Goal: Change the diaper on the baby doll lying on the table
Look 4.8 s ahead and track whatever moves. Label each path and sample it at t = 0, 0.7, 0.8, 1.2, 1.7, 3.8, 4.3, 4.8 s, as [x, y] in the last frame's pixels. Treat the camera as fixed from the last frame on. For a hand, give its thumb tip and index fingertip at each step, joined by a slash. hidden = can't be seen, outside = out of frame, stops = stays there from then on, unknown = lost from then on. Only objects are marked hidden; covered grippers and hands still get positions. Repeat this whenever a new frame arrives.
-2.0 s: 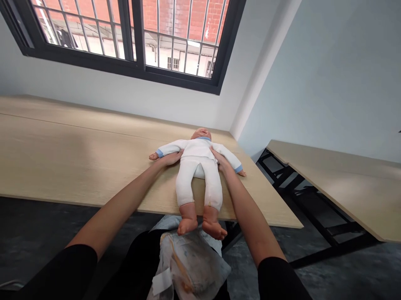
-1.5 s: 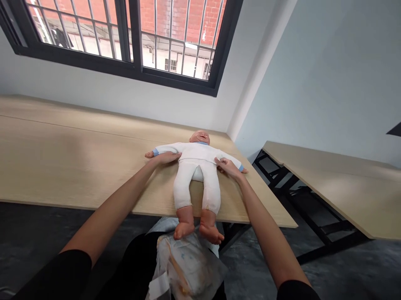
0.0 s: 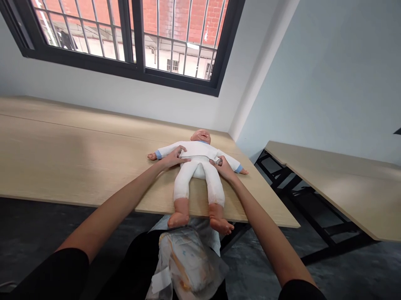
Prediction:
left hand: [192, 162]/[186, 153] [191, 160]/[179, 160] [190, 159]/[179, 160] [181, 155]/[182, 154] [178, 155]/[179, 155] unknown
right hand: [209, 162]/[216, 162] [214, 161]/[218, 167] [217, 163]/[219, 167] [219, 164]/[217, 160] [221, 164]/[219, 163] unknown

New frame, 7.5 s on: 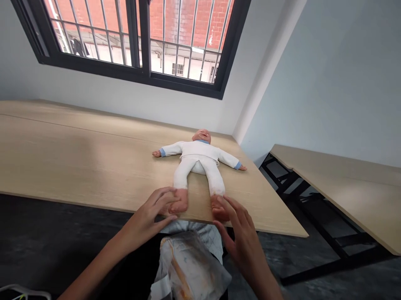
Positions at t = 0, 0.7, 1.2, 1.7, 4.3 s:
white disposable diaper: [191, 267] [186, 277] [187, 250] [182, 248] [169, 246]
left hand: [175, 214]/[180, 201] [179, 285]/[200, 255] [184, 208]/[179, 224] [175, 194]/[169, 203] [151, 193]/[170, 191]
right hand: [221, 222]/[218, 200] [207, 277]/[186, 258] [208, 229]/[212, 203] [213, 230]/[216, 236] [227, 287]/[216, 273]

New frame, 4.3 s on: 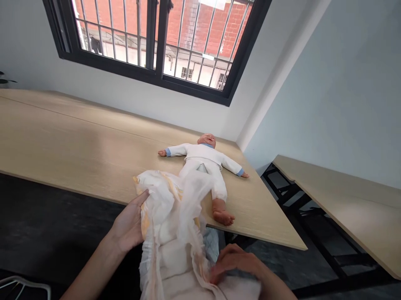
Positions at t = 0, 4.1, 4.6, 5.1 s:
baby doll in white outfit: [204, 160] [209, 160] [211, 160] [213, 153]
white disposable diaper: [175, 242] hidden [239, 243] [207, 190]
left hand: [157, 191]/[176, 190] [195, 182]/[210, 192] [215, 152]/[221, 164] [222, 124]/[226, 135]

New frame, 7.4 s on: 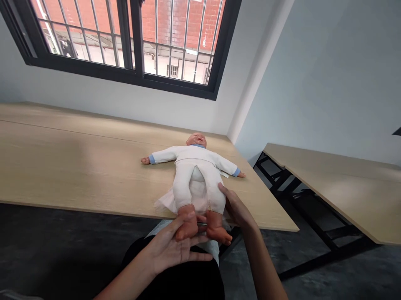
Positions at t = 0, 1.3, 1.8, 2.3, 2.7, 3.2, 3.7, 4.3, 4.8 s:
white disposable diaper: [198, 194] [188, 197] [190, 179] [194, 175] [196, 173] [198, 177] [197, 177] stops
left hand: [193, 213]/[205, 220] [165, 201]/[174, 180] unknown

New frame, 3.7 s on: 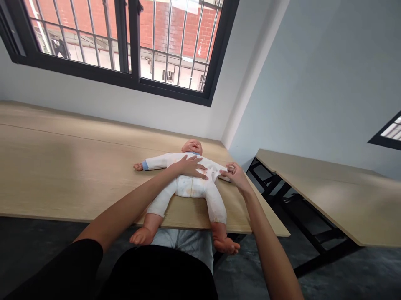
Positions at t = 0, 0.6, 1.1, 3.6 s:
left hand: [209, 181]/[208, 172] [206, 179]/[206, 169] [197, 169]/[200, 165] [171, 172]/[173, 170]
right hand: [220, 171]/[227, 166] [197, 165]/[204, 160] [208, 157]/[202, 160] [200, 166]/[199, 163]

